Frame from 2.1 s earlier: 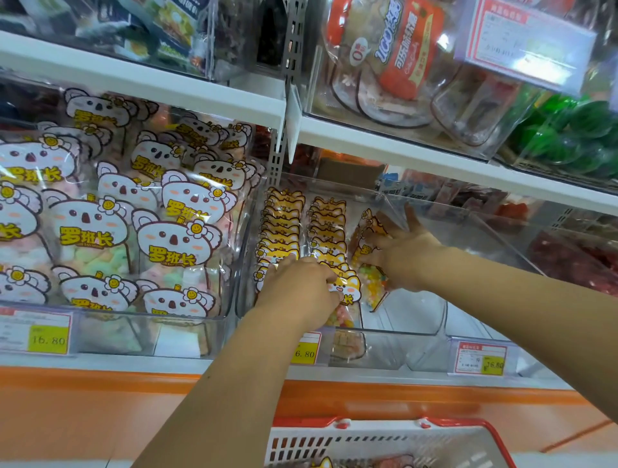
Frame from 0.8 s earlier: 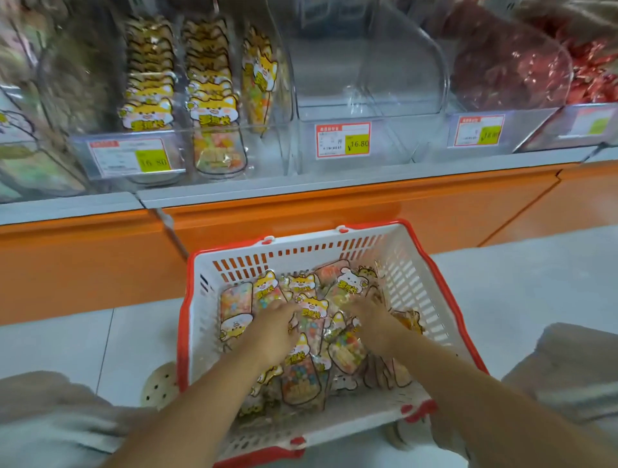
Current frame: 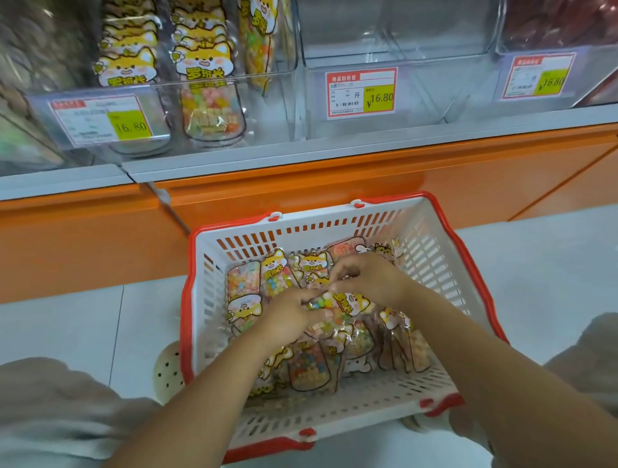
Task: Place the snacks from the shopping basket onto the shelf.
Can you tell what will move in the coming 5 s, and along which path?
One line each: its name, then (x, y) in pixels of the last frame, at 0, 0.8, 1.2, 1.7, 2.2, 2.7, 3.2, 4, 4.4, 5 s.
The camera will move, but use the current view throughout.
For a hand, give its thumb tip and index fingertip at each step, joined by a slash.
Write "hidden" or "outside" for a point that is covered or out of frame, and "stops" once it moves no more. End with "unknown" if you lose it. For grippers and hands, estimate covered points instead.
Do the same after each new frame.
yellow fox candy packets: (326, 311) (282, 284) (280, 292) (274, 298) (287, 294) (281, 279) (290, 281) (303, 281) (293, 243) outside
left hand: (331, 309)/(327, 289) (282, 288)/(279, 280) (284, 290)/(284, 281) (280, 293)/(266, 270) (291, 290)/(280, 273) (288, 269)/(292, 271) (278, 282)/(278, 278) (300, 281)/(280, 258) (280, 272)/(275, 217) outside
right hand: (330, 284)/(329, 283) (348, 254)/(358, 254) (312, 319)/(295, 316) (331, 290)/(337, 281) (350, 264)/(333, 258) (328, 251)/(348, 266) (328, 260)/(324, 255) (319, 262)/(323, 254) (293, 234)/(288, 189) outside

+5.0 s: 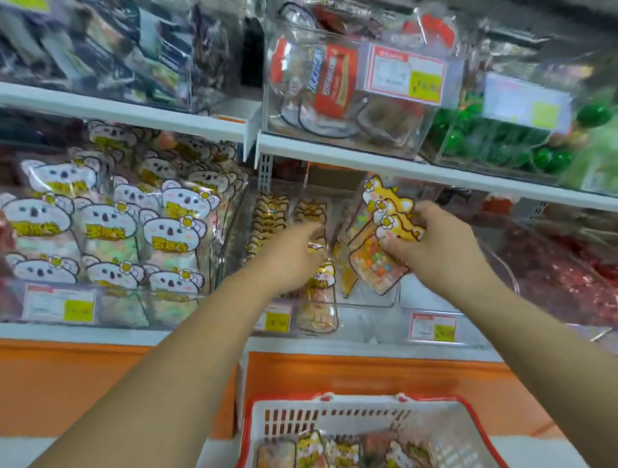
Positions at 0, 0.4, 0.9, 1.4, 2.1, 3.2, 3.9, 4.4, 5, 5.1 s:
yellow fox candy packets: (381, 246) (358, 276) (367, 284) (364, 285) stops
left hand: (329, 249)/(325, 221) (319, 296)/(324, 260) (308, 297)/(317, 257) (304, 294)/(315, 253) (375, 350)/(382, 331) outside outside outside outside outside
right hand: (381, 237)/(396, 221) (366, 270)/(375, 246) (361, 281)/(359, 232) (352, 276)/(356, 226) (439, 339)/(429, 328) outside outside outside outside outside

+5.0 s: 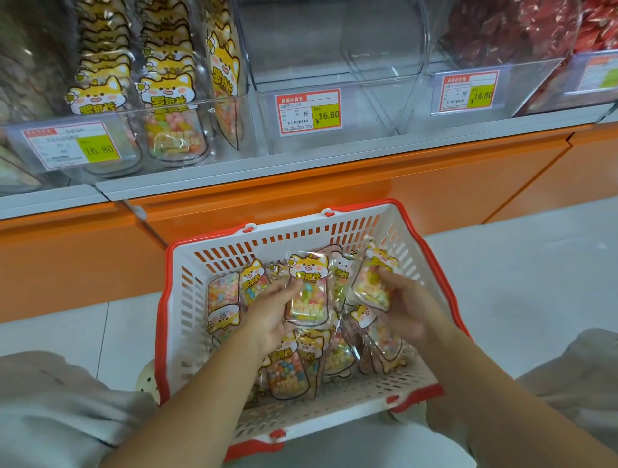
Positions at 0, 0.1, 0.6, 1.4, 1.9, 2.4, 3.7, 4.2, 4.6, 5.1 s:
yellow fox candy packets: (308, 288) (309, 287) (303, 304) (310, 296) (298, 289) (197, 206) (102, 28) (103, 42) stops
left hand: (304, 282)/(301, 278) (304, 280)/(304, 277) (302, 299)/(281, 281) (300, 291)/(280, 280) (284, 270)/(262, 258) (156, 194)/(159, 173) (1, 87)/outside (74, 135)/(68, 80) (233, 292)/(242, 262) (235, 355)/(262, 317)
right hand: (372, 273)/(359, 265) (365, 272)/(353, 270) (376, 313)/(380, 316) (316, 292)/(327, 285) (282, 291)/(295, 265) (175, 210)/(179, 167) (76, 10)/outside (137, 26)/outside (286, 245)/(276, 239) (282, 352)/(295, 326)

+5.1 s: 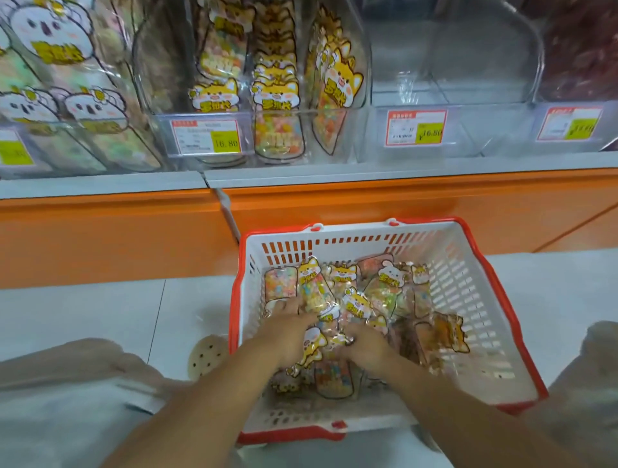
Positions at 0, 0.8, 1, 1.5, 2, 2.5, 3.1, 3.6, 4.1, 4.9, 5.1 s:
yellow fox candy packets: (323, 323) (315, 309) (303, 310) (330, 314) (315, 314) (335, 311) (341, 308) (350, 315) (320, 271) (213, 32) (216, 67)
left hand: (291, 345)/(317, 313) (315, 309)/(306, 303) (306, 305)/(290, 290) (335, 302)/(322, 294) (322, 301)/(304, 290) (342, 290)/(331, 297) (331, 290)/(316, 287) (360, 292)/(329, 284) (320, 265)/(291, 229) (160, 54)/outside (172, 82)/(144, 9)
right hand: (332, 350)/(343, 327) (366, 309)/(367, 305) (365, 299)/(370, 301) (368, 282)/(359, 289) (375, 327)/(377, 322) (380, 305)/(374, 288) (391, 290)/(392, 291) (367, 281)/(373, 282) (334, 250)/(341, 238) (207, 16)/(254, 21) (192, 72)/(243, 41)

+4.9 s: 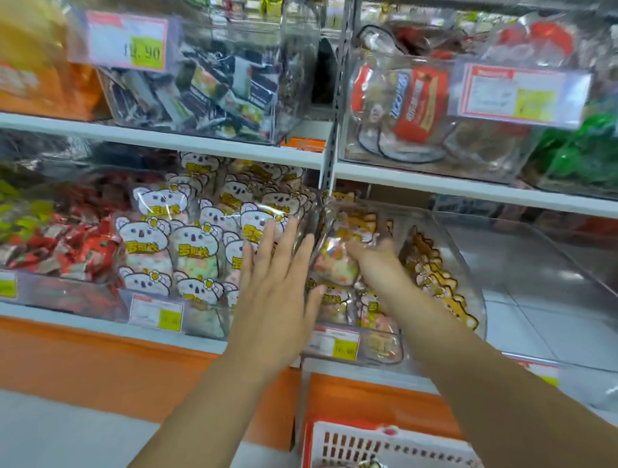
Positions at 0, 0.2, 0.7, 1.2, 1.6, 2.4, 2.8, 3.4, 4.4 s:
yellow fox candy packets: (343, 249) (333, 267) (333, 265) (334, 282) (329, 265) stops
left hand: (320, 282)/(307, 231) (310, 287)/(310, 242) (304, 290)/(312, 248) (304, 293)/(314, 249) (356, 380)/(377, 341) outside outside outside outside
right hand: (343, 242)/(370, 241) (316, 270)/(354, 247) (354, 232)/(358, 220) (342, 295)/(362, 272) (428, 321)/(423, 302) outside outside outside outside

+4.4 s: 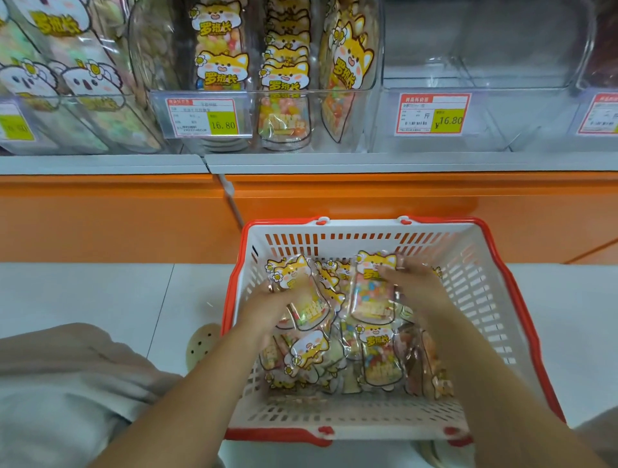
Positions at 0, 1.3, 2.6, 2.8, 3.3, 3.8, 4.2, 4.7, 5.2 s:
yellow fox candy packets: (301, 294) (296, 293) (272, 248) (208, 163) (92, 82) (106, 97) (113, 94) (128, 94) (151, 50)
yellow fox candy packets: (374, 288) (347, 306) (336, 269) (299, 156) (209, 67) (223, 77) (226, 71) (225, 71) hidden
left hand: (309, 282)/(295, 277) (320, 284)/(298, 276) (270, 216)/(273, 228) (190, 129)/(200, 128) (45, 24)/(79, 71) (70, 46)/(97, 75) (65, 26)/(114, 82) (94, 39)/(120, 72) outside/(147, 20)
right hand: (376, 267)/(381, 272) (341, 279)/(345, 283) (333, 231)/(344, 247) (298, 104)/(308, 121) (210, 34)/(249, 64) (229, 56)/(239, 67) (239, 49)/(225, 18) (207, 18)/(251, 32) (156, 3)/(170, 29)

